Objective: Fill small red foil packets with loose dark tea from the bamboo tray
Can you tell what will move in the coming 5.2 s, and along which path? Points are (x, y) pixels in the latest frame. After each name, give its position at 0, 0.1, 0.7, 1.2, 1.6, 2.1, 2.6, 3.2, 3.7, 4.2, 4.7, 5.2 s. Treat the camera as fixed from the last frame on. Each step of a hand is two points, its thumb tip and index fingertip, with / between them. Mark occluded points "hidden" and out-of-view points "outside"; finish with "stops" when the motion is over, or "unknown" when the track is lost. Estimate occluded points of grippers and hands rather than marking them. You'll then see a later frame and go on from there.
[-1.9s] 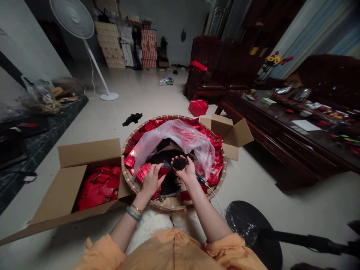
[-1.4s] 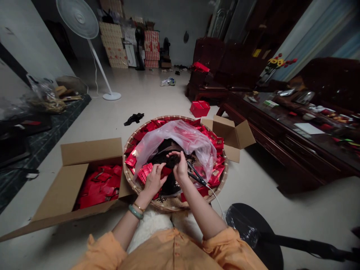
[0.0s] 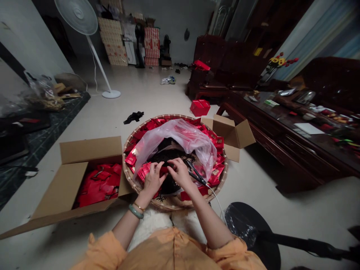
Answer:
red foil packet: (164, 170) (164, 170) (164, 166) (170, 174) (168, 178) (169, 179) (168, 181) (170, 180) stops
left hand: (164, 172)/(162, 162) (164, 173)/(162, 162) (165, 178)/(157, 158) (170, 179)/(169, 175) (170, 173)/(172, 175) (168, 176)/(169, 166) (164, 177)/(166, 176) (166, 178)/(169, 178) stops
right hand: (169, 167)/(166, 162) (168, 166)/(165, 162) (172, 164)/(170, 165) (174, 166)/(177, 170) (172, 168)/(174, 170) (170, 173)/(170, 174) (172, 173)/(172, 177) (175, 162)/(169, 154) (179, 158)/(177, 158) (175, 167)/(170, 161) (172, 169)/(168, 164) (175, 163)/(174, 160)

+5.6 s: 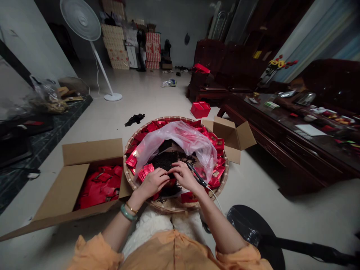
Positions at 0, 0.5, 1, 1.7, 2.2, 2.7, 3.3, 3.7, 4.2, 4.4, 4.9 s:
red foil packet: (172, 181) (171, 185) (170, 187) (168, 183) (172, 191) (170, 192) (171, 184) (171, 183) (171, 180) (171, 182) (171, 184)
left hand: (168, 180)/(169, 180) (168, 182)/(170, 183) (169, 185)/(168, 185) (166, 177)/(167, 172) (171, 172)/(171, 171) (174, 174)/(172, 174) (180, 187)/(177, 182) (180, 188)/(176, 183) (173, 190)/(172, 183) (173, 193)/(172, 187) (173, 196)/(173, 187)
right hand: (174, 172)/(169, 172) (170, 189)/(172, 184) (170, 185)/(174, 183) (172, 178)/(173, 179) (173, 171)/(175, 172) (171, 170)/(173, 173) (170, 168)/(178, 173) (170, 168)/(174, 172) (180, 170)/(177, 175) (180, 178)/(175, 182) (176, 184)/(173, 183)

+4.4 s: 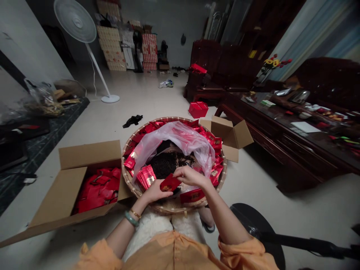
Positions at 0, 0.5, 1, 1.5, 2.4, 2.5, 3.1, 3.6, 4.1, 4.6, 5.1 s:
red foil packet: (170, 183) (170, 185) (164, 182) (163, 181) (161, 180) (161, 181) (163, 182) (169, 191) (167, 191) (165, 183) (166, 188)
black corded heat sealer: (196, 178) (196, 178) (196, 178) (196, 178) (196, 178) (196, 178) (196, 178) (196, 178) (196, 178) (189, 171) (178, 171)
left hand: (172, 194)/(171, 188) (172, 197)/(171, 188) (167, 190)/(164, 186) (168, 185)/(166, 181) (167, 182)/(166, 176) (166, 182)/(166, 177) (168, 186)/(167, 180) (178, 191)/(174, 186) (177, 187)/(175, 184) (172, 181)/(169, 178) (175, 185)/(173, 180)
right hand: (178, 179)/(173, 183) (175, 184)/(172, 184) (178, 172)/(175, 171) (170, 170)/(170, 168) (168, 176)/(167, 177) (166, 179)/(164, 179) (168, 186)/(168, 186) (162, 170)/(169, 172) (164, 165)/(171, 171) (188, 175)/(191, 166) (172, 173)/(171, 171)

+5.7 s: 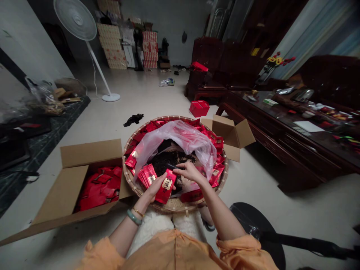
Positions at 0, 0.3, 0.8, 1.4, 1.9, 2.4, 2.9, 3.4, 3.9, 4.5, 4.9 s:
red foil packet: (166, 186) (166, 187) (166, 187) (166, 187) (166, 187) (166, 187) (167, 185) (168, 184) (166, 186) (202, 136) hidden
black corded heat sealer: (179, 170) (179, 169) (179, 169) (179, 170) (179, 170) (179, 170) (182, 167) (188, 168) (195, 174) stops
left hand: (167, 172)/(174, 180) (164, 171)/(173, 181) (165, 172)/(173, 182) (165, 172)/(174, 183) (166, 173)/(174, 183) (166, 173)/(174, 182) (166, 172)/(174, 181) (167, 172)/(175, 182) (170, 170)/(169, 171) (158, 166)/(160, 164) (154, 170)/(155, 166)
right hand: (174, 170)/(174, 172) (174, 171)/(175, 174) (173, 171)/(175, 175) (173, 171)/(177, 176) (174, 171)/(175, 175) (175, 171)/(176, 175) (179, 166)/(178, 165) (181, 164)/(181, 164) (173, 170)/(172, 174) (211, 146)/(212, 148) (192, 145)/(189, 145)

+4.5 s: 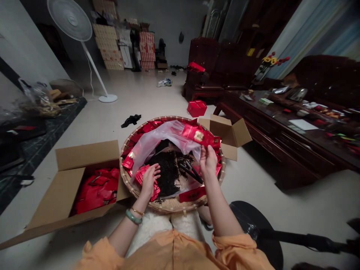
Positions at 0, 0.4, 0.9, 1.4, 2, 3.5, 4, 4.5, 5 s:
red foil packet: hidden hidden (148, 184) (153, 182) (166, 187) (160, 186) (165, 176) stops
left hand: (155, 167)/(157, 164) (151, 170)/(152, 166) (144, 172)/(145, 166) (147, 169)/(146, 164) (169, 183)/(167, 170) (162, 176)/(163, 173) (158, 176)/(161, 174) (158, 172)/(159, 170) (154, 168)/(160, 170)
right hand: (208, 146)/(208, 147) (188, 145)/(186, 145) (150, 193)/(154, 183) (160, 182)/(158, 182) (180, 175)/(173, 172) (166, 174)/(164, 176) (167, 179)/(164, 176) (168, 182)/(165, 176) (172, 178)/(165, 177)

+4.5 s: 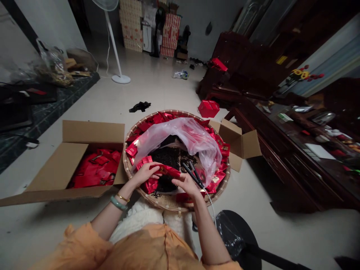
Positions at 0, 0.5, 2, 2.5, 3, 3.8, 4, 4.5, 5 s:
red foil packet: (166, 171) (166, 173) (168, 178) (158, 167) (155, 165) (159, 168) (161, 167) (166, 167) (166, 167)
handful of dark tea leaves: hidden hidden hidden hidden hidden (177, 168) (178, 166) (182, 160) (175, 158)
left hand: (162, 168)/(163, 165) (159, 163)/(163, 166) (162, 181)/(170, 170) (157, 170)/(158, 159) (157, 168)/(155, 157) (162, 168)/(160, 158) (163, 169)/(161, 161) (166, 171)/(166, 163) (164, 170)/(166, 162)
right hand: (171, 181)/(168, 173) (176, 177)/(169, 174) (173, 167)/(163, 171) (177, 170)/(178, 162) (160, 172)/(165, 159) (178, 163)/(177, 161) (185, 159)/(179, 160) (192, 155)/(186, 155) (187, 152)/(176, 151)

